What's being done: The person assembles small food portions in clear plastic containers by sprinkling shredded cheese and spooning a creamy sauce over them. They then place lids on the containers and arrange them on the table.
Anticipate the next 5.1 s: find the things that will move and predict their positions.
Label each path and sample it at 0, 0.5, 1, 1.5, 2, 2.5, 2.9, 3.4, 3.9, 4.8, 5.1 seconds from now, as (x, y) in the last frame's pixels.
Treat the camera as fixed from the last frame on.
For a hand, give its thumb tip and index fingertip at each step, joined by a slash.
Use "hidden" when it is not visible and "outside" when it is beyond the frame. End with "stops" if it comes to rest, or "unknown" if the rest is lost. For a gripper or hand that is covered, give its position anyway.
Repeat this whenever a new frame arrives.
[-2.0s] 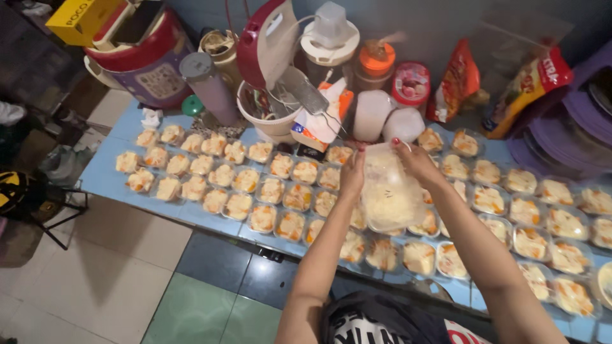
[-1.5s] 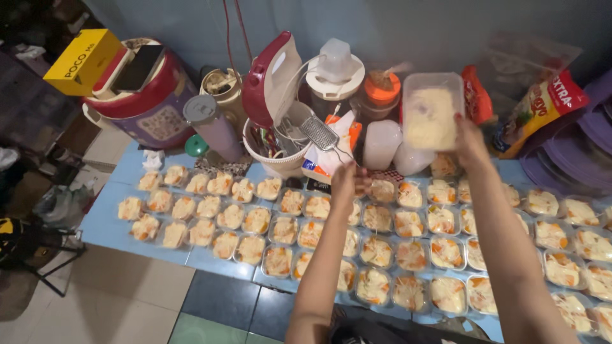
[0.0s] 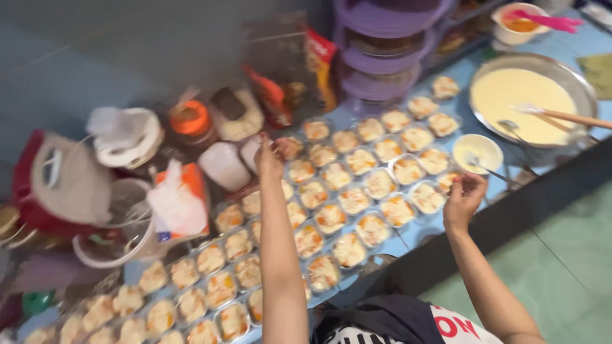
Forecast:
white paper cup: (477, 155) (477, 155) (475, 152) (474, 148) (430, 157) (344, 245) (295, 290) (269, 323) (266, 331) (265, 327) (270, 319)
metal spoon: (490, 170) (490, 158) (512, 153) (515, 146) (481, 159) (368, 243) (312, 322) outside outside outside outside
left hand: (262, 135)/(274, 141) (412, 163)/(414, 160) (452, 145)/(450, 144) (452, 137)/(444, 134) (403, 152)/(400, 152) (324, 225)/(327, 227) (275, 271)/(278, 272) (249, 305)/(254, 305) (244, 311)/(249, 312) (245, 308)/(247, 312) (248, 301)/(252, 304)
right hand: (457, 178)/(469, 175) (503, 164)/(501, 162) (519, 162)/(518, 157) (527, 164)/(526, 158) (503, 176)/(501, 172) (396, 244)/(391, 244) (344, 315)/(337, 317) (309, 333)/(299, 341) (305, 339)/(300, 343) outside (313, 341)/outside

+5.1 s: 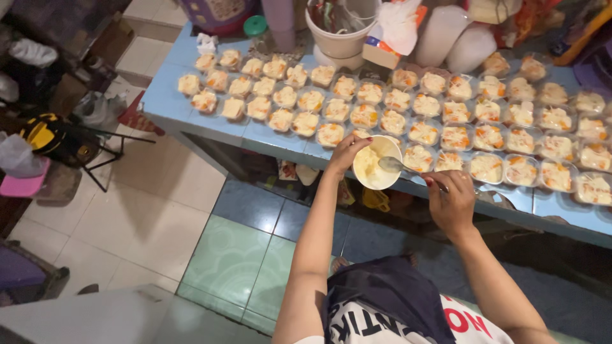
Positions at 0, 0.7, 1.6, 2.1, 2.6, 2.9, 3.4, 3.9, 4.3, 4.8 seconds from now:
white paper cup: (378, 162) (444, 168) outside outside outside outside outside (395, 134) (297, 132) (237, 99)
metal spoon: (409, 170) (477, 183) outside outside outside outside outside (438, 132) (324, 118) (263, 77)
left hand: (370, 140)/(365, 147) (442, 140)/(435, 148) outside outside/(607, 181) outside/(608, 179) outside/(606, 178) (597, 156)/(573, 154) (381, 138)/(370, 140) (283, 142)/(279, 145) (221, 101)/(219, 108)
right hand: (428, 178)/(426, 177) (520, 186)/(504, 184) outside outside outside outside outside (470, 126)/(461, 129) (348, 107)/(341, 110) (282, 61)/(277, 66)

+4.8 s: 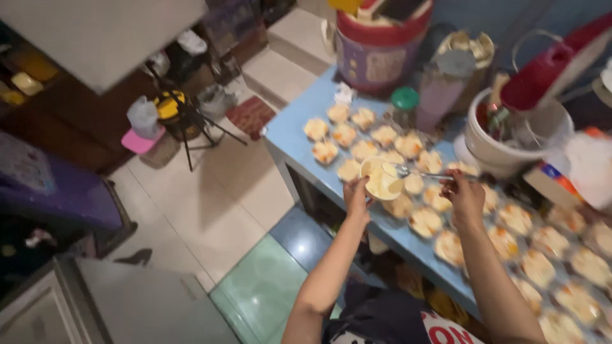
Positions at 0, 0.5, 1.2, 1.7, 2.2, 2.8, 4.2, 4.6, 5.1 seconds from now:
white paper cup: (382, 179) (329, 136) (331, 131) (331, 130) (343, 132) (350, 133) (498, 298) outside outside
metal spoon: (426, 175) (412, 132) hidden hidden hidden (397, 129) (532, 339) outside outside
left hand: (366, 175)/(357, 177) (315, 138)/(310, 142) (317, 128)/(315, 131) (317, 125)/(316, 129) (329, 127)/(327, 130) (338, 128)/(335, 130) (477, 271)/(483, 280) outside outside
right hand: (458, 171)/(447, 171) (437, 133)/(432, 135) (374, 114)/(381, 118) (377, 110)/(383, 113) (383, 114)/(390, 120) (403, 136)/(405, 135) outside outside outside

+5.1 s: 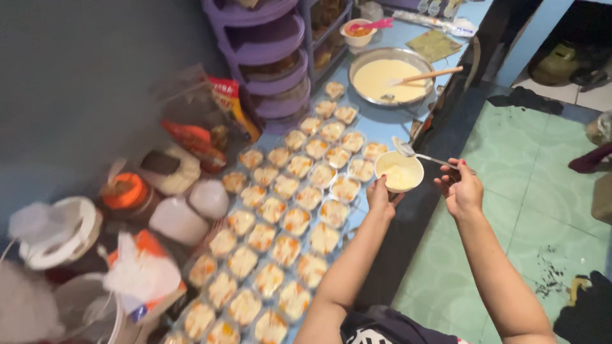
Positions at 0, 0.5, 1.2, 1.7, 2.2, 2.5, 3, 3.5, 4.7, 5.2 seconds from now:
white paper cup: (399, 171) (381, 98) (362, 56) (368, 46) (372, 47) (372, 46) (373, 45) (374, 46) (315, 132) (259, 301)
metal spoon: (427, 158) (427, 66) outside outside outside outside (383, 4) (387, 8) (331, 99) (258, 266)
left hand: (383, 174)/(385, 173) (373, 107)/(364, 114) (357, 61)/(349, 72) (362, 49)/(357, 55) (366, 48)/(360, 57) (366, 48)/(358, 59) (367, 46)/(359, 57) (369, 47)/(360, 59) (312, 146)/(303, 152) (246, 329)/(243, 329)
right hand: (464, 161)/(453, 161) (458, 64)/(449, 66) outside outside outside outside outside outside (340, 70)/(338, 79) (250, 235)/(251, 241)

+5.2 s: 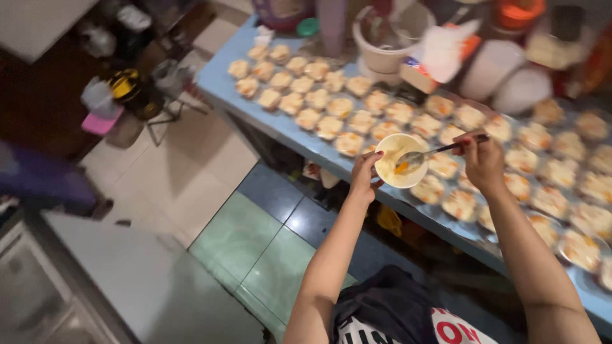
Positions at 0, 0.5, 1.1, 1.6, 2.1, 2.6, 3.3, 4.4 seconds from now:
white paper cup: (401, 161) (302, 112) (267, 69) (229, 51) (231, 44) (230, 46) (230, 43) (364, 136)
metal spoon: (435, 151) (316, 97) (289, 62) (285, 15) hidden hidden hidden (386, 152)
left hand: (381, 153)/(376, 153) (294, 115)/(294, 117) (263, 75)/(266, 80) (231, 62)/(233, 68) (235, 56)/(239, 63) (237, 57)/(241, 63) (236, 54)/(240, 60) (362, 135)/(367, 143)
right hand: (468, 135)/(459, 140) (345, 80)/(341, 89) (321, 49)/(317, 60) (324, 15)/(325, 21) (289, 35)/(293, 41) (277, 29)/(281, 31) (282, 29)/(286, 35) (432, 179)/(425, 180)

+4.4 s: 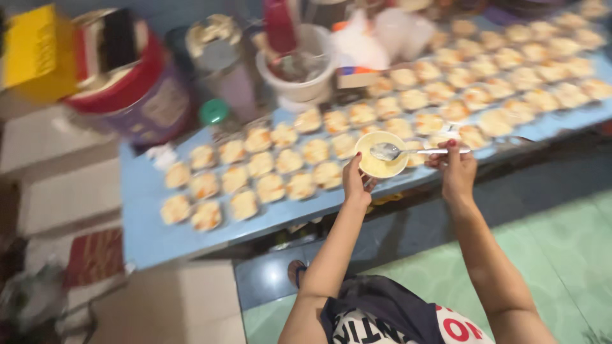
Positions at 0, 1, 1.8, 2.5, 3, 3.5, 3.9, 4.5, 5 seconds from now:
white paper cup: (381, 155) (605, 91) outside outside outside outside hidden hidden hidden
metal spoon: (413, 152) outside outside outside outside hidden hidden hidden hidden
stack of clear plastic lids: (392, 33) (392, 33) (392, 33) (392, 33) (392, 33) (392, 33) (392, 33) (392, 33) (363, 33)
left hand: (359, 155)/(363, 156) (565, 94)/(558, 100) (582, 97)/(568, 101) (599, 85)/(581, 94) (569, 103)/(547, 100) (437, 71)/(429, 69) (320, 26)/(313, 19) (332, 23)/(330, 18) (336, 25)/(332, 18)
right hand: (452, 143)/(442, 148) outside outside outside (557, 74)/(569, 41) (566, 48)/(586, 16) (435, 39)/(429, 16) (368, 53)/(350, 8) (371, 39)/(345, 12)

